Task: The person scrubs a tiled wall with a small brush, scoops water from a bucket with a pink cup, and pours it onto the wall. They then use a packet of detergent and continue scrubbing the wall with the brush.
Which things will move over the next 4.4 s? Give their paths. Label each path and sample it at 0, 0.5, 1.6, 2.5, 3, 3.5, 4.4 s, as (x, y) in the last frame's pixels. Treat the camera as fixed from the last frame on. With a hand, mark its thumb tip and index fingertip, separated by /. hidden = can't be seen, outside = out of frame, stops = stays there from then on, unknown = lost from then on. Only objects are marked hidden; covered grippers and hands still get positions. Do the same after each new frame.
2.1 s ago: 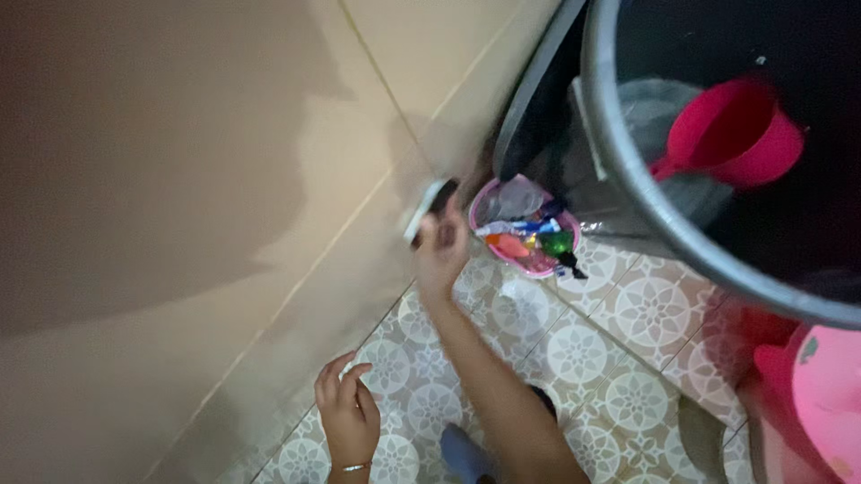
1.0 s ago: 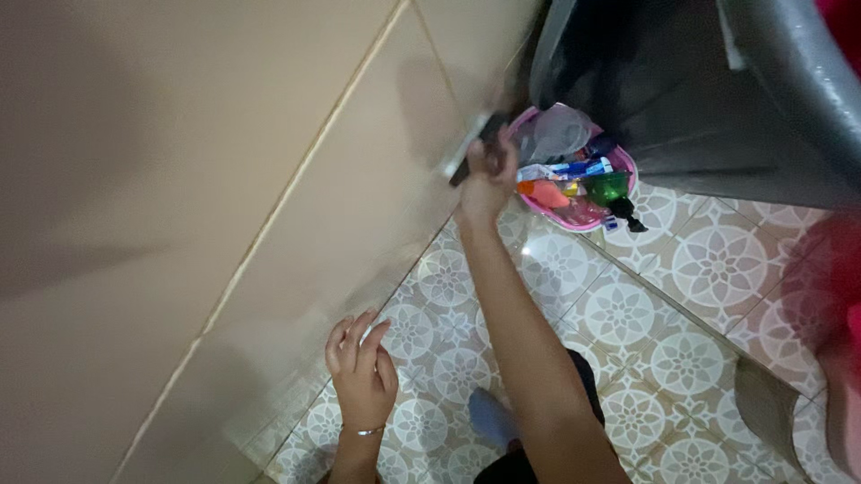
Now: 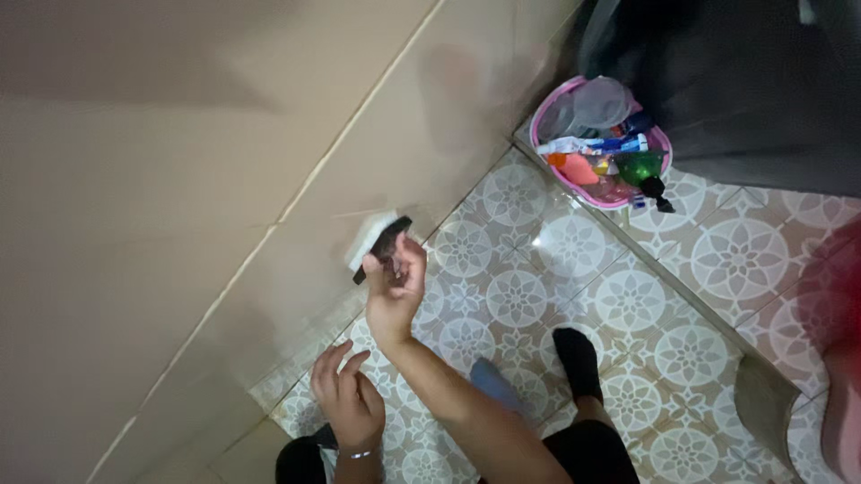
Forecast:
black scrub brush with white and yellow bristles: (379, 246) (397, 226) (281, 227) (144, 319) (138, 354) (96, 422) outside
left hand: (358, 374)/(365, 353) (350, 384)/(357, 363) (333, 439)/(322, 419) outside outside outside outside
right hand: (377, 246)/(407, 226) (386, 237)/(412, 223) (307, 241)/(277, 244) (215, 322)/(147, 350) (194, 356)/(154, 385) (141, 400)/(75, 459) outside

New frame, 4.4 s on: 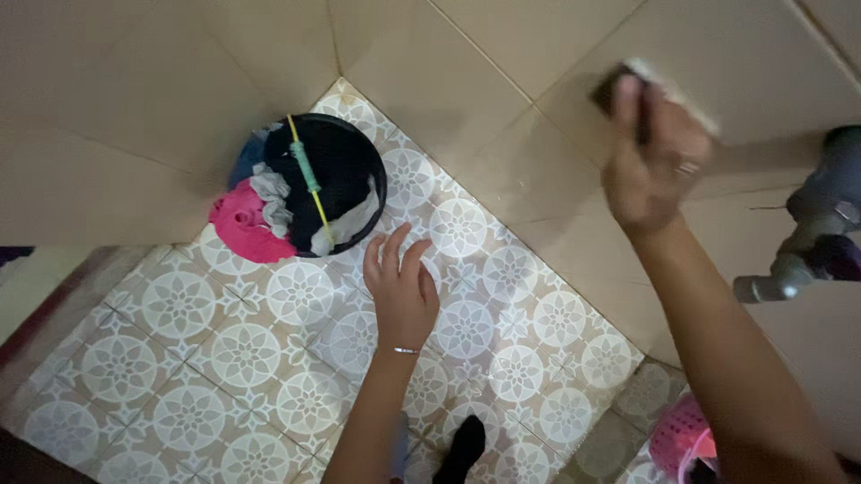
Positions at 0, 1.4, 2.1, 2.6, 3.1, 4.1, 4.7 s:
black scrub brush with white and yellow bristles: (652, 105) (696, 200) (687, 223) (816, 266) (735, 312) (789, 342) (683, 304)
left hand: (419, 272)/(425, 244) (442, 275)/(451, 249) (513, 293)/(530, 267) (550, 310)/(569, 290) (539, 310)/(558, 289) (567, 319)/(584, 304) (603, 313)/(620, 302)
right hand: (640, 111)/(657, 59) (666, 224)/(655, 196) (675, 252)/(651, 220) (766, 281)/(762, 259) (728, 304)/(761, 302) (814, 357)/(802, 348) (704, 311)/(697, 302)

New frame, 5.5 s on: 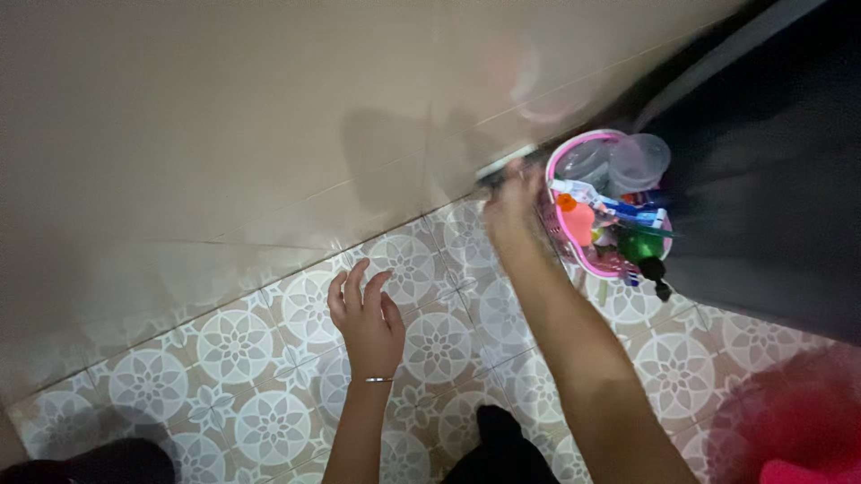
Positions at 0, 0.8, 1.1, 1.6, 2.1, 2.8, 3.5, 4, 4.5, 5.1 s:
black scrub brush with white and yellow bristles: (509, 167) (605, 280) (610, 245) (568, 241) (594, 215) outside outside hidden outside hidden
pink plastic cup with handle: hidden outside outside (855, 171) (823, 136) hidden hidden hidden hidden hidden
left hand: (385, 298)/(388, 275) (643, 321)/(608, 296) (651, 272)/(607, 258) (600, 262)/(574, 255) (630, 241)/(602, 234) outside outside unknown
right hand: (515, 156)/(526, 149) (735, 253)/(741, 256) (834, 158)/(823, 173) (728, 199)/(761, 212) (765, 209)/(750, 223) unknown

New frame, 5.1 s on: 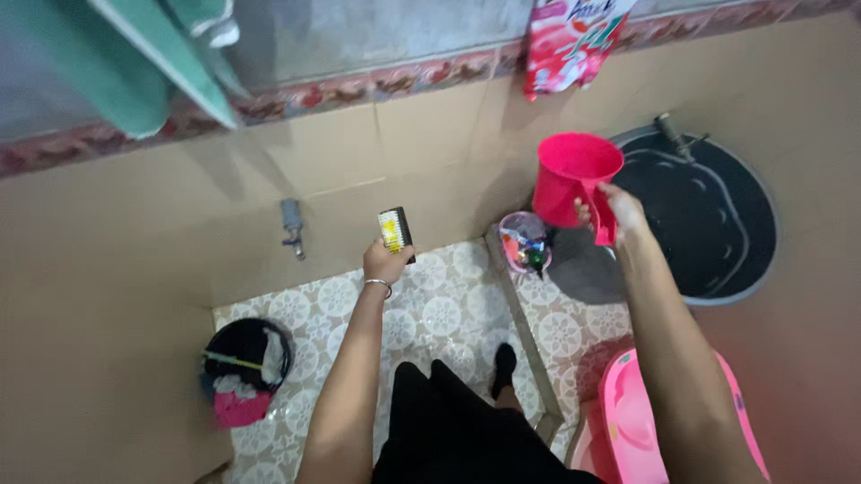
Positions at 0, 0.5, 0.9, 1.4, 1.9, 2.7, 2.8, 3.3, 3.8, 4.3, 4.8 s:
black scrub brush with white and yellow bristles: (396, 231) (372, 264) (348, 281) (327, 313) (317, 331) (340, 323) (338, 316) (383, 287) (482, 267) (524, 268) (546, 279)
pink plastic cup with handle: (576, 179) (478, 209) (509, 157) (448, 240) (442, 158) (528, 194) (543, 162) (590, 239) (692, 274) (663, 264) (650, 246)
left hand: (410, 248)/(396, 247) (387, 286)/(372, 284) (365, 306)/(351, 304) (347, 337)/(332, 337) (346, 354)/(330, 358) (362, 349)/(343, 349) (359, 344)/(340, 342) (399, 311)/(383, 308) (502, 286)/(487, 276) (555, 276)/(540, 267) (567, 285)/(562, 264)
right hand: (600, 184)/(581, 191) (482, 215)/(475, 222) (519, 168)/(505, 176) (447, 246)/(440, 257) (449, 187)/(442, 203) (489, 233)/(508, 231) (498, 216)/(515, 213) (604, 257)/(588, 254) (706, 283)/(686, 279) (698, 259)/(679, 260) (631, 282)/(622, 277)

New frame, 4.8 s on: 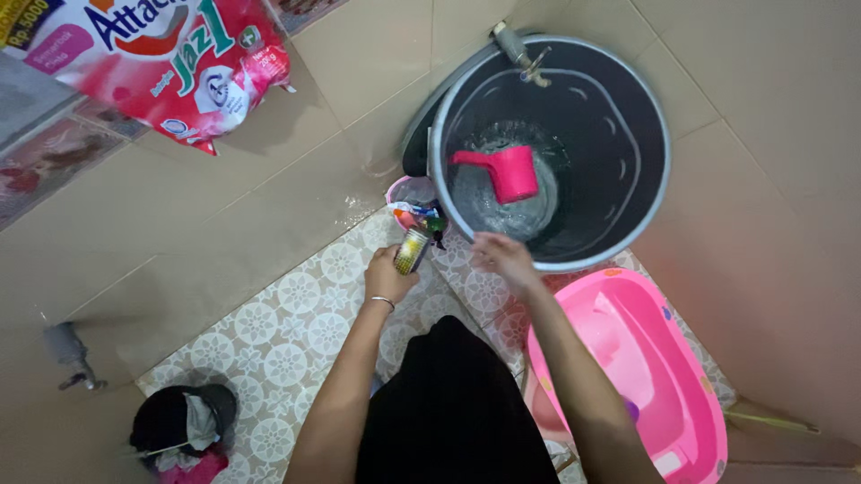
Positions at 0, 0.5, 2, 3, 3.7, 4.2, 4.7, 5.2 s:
black scrub brush with white and yellow bristles: (412, 251) (417, 279) hidden (452, 263) stops
white and red detergent packet: (164, 56) (164, 56) (164, 56) (251, 33) (386, 313) (514, 374) (621, 420) (721, 434)
left hand: (414, 275)/(404, 249) (401, 295)/(406, 263) (329, 213)/(312, 194) (305, 160)/(261, 93) (380, 323)/(385, 306) (482, 379)/(488, 358) (602, 404)/(595, 393) (651, 365)/(646, 343)
right hand: (483, 243)/(477, 235) (436, 278)/(431, 278) (385, 175)/(395, 159) outside (416, 312)/(413, 307) (567, 400)/(570, 373) (595, 447)/(597, 417) (687, 438)/(699, 429)

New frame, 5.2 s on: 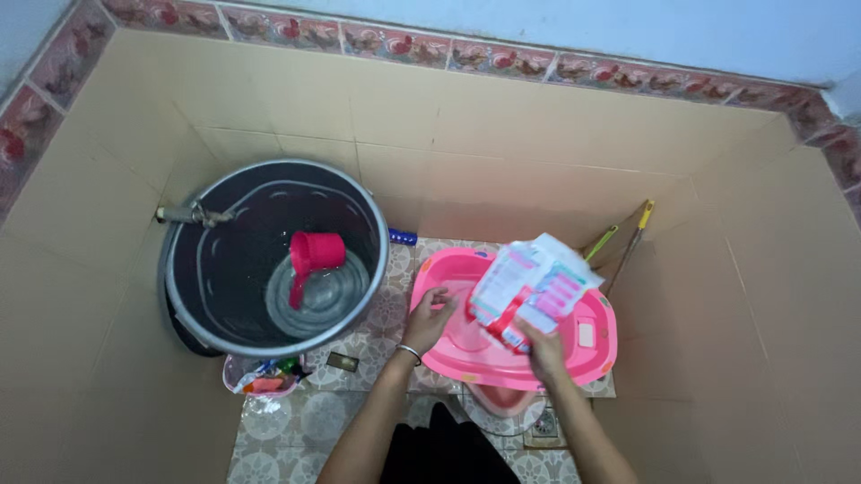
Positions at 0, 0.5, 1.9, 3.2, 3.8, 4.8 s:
pink plastic cup with handle: (318, 253) (318, 253) (318, 253) (318, 253) (299, 253) (268, 219)
white and red detergent packet: (533, 292) (508, 145) (505, 207) (161, 378) (174, 404) (158, 315)
left hand: (454, 303)/(445, 290) (411, 233)/(408, 232) (458, 227)/(437, 195) (91, 404)/(125, 368) (107, 416)/(147, 383) (74, 338)/(119, 311)
right hand: (518, 319)/(523, 303) (502, 154)/(498, 153) (506, 236)/(511, 231) (278, 294)/(282, 296) (271, 292)/(283, 288) (266, 210)/(261, 224)

